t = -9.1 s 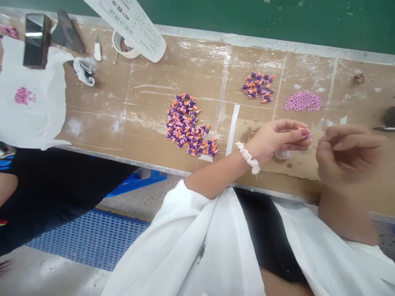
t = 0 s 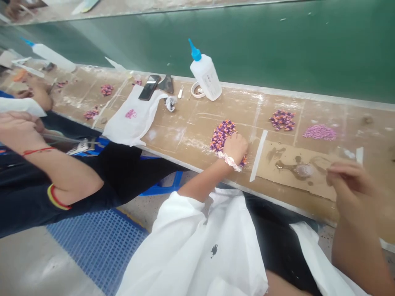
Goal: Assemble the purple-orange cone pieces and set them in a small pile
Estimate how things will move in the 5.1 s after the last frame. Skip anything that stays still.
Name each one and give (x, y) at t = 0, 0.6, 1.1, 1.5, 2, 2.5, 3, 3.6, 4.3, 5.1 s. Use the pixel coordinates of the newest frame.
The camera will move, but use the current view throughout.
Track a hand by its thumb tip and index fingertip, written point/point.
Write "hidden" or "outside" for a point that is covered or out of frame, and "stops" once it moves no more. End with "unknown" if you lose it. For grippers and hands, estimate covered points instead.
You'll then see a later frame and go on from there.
purple-orange cone piece: hidden (308, 140) (295, 145) (297, 146) (299, 147) (299, 146) (299, 145) (304, 147) (301, 146) (291, 133)
left hand: (241, 143)/(242, 146) (313, 139)/(308, 145) (305, 141)/(289, 146) unknown

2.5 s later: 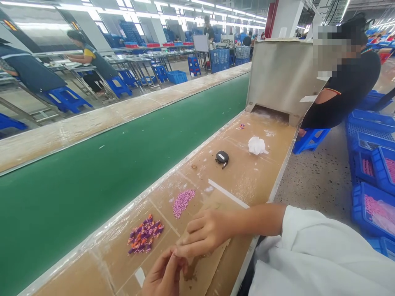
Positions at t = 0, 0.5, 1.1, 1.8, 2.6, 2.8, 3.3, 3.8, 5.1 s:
purple-orange cone piece: (174, 250) (171, 251) (176, 247) (177, 245) (156, 252) (151, 254) (159, 240) (162, 247) (181, 256)
right hand: (187, 256)/(176, 256) (177, 257)/(177, 254) (183, 255)/(183, 253) (188, 254)/(183, 257) (198, 241)/(193, 242) (207, 236)/(200, 232) (208, 245)/(205, 245) (206, 244)/(202, 243) (196, 246)/(211, 242)

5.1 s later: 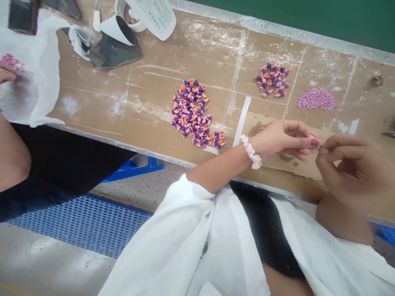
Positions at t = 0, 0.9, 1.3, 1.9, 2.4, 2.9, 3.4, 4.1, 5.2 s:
left hand: (331, 144)/(313, 141) (338, 144)/(320, 139) (338, 145)/(319, 140) (286, 89)/(285, 56) (218, 134)/(215, 129) (228, 117)/(230, 120) (294, 108)/(296, 95) (297, 119)/(305, 122) (295, 125)/(302, 124)
right hand: (316, 149)/(331, 167) (324, 147)/(330, 150) (321, 148)/(325, 150) (321, 136)/(325, 120) (326, 139)/(326, 126) (317, 119)/(314, 116) (310, 118)/(306, 117) (310, 122)/(311, 118) (308, 122)/(309, 119)

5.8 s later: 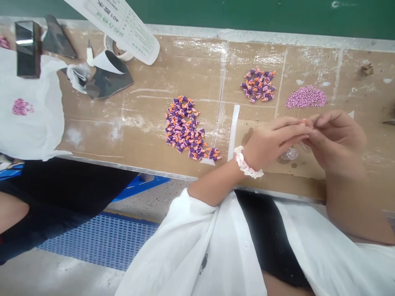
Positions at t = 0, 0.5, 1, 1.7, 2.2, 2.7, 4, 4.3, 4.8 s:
purple-orange cone piece: (303, 123) (308, 123) (314, 136) (314, 139) (314, 139) (314, 134) (284, 107) (291, 118) (305, 136)
left hand: (303, 135)/(308, 135) (307, 137)/(305, 139) (319, 144)/(309, 144) (317, 144)/(307, 148) (317, 148)/(307, 148) (313, 144)/(310, 150) (287, 112)/(285, 98) (298, 121)/(295, 112) (306, 133)/(301, 131)
right hand: (307, 135)/(318, 129) (309, 136)/(316, 127) (308, 148)/(332, 141) (307, 150)/(328, 136) (307, 151)/(325, 137) (308, 151)/(328, 137) (290, 159)/(286, 153) (321, 143)/(348, 144) (324, 138)/(348, 144)

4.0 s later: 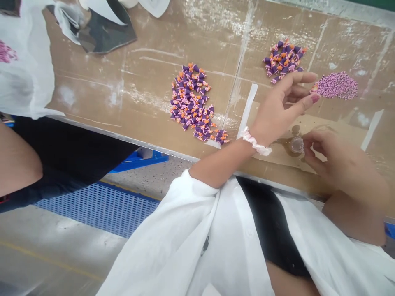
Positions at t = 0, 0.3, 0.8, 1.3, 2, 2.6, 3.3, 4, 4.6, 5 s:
purple-orange cone piece: (315, 90) (321, 104) (333, 127) (334, 130) (329, 131) (333, 129) hidden hidden hidden hidden
purple-orange cone piece: hidden hidden hidden hidden hidden hidden hidden hidden (229, 112) (318, 103)
thin glue applicator pick: hidden hidden (344, 134) (343, 135) (337, 139) (344, 137) hidden hidden hidden hidden
left hand: (318, 96)/(317, 80) (330, 108)/(327, 97) (336, 124)/(329, 121) (337, 129)/(330, 125) (351, 134)/(332, 128) (338, 131)/(332, 125) (284, 67)/(300, 42) (219, 134)/(221, 132) (230, 116)/(232, 118) (310, 106)/(316, 105)
right hand: (303, 152)/(300, 146) (354, 135)/(385, 141) (357, 131)/(385, 141) (338, 141)/(351, 150) (328, 146)/(339, 153) (331, 143)/(351, 147) (338, 138)/(352, 136) (353, 131)/(349, 123) (346, 116)/(346, 110) (326, 108)/(322, 101)

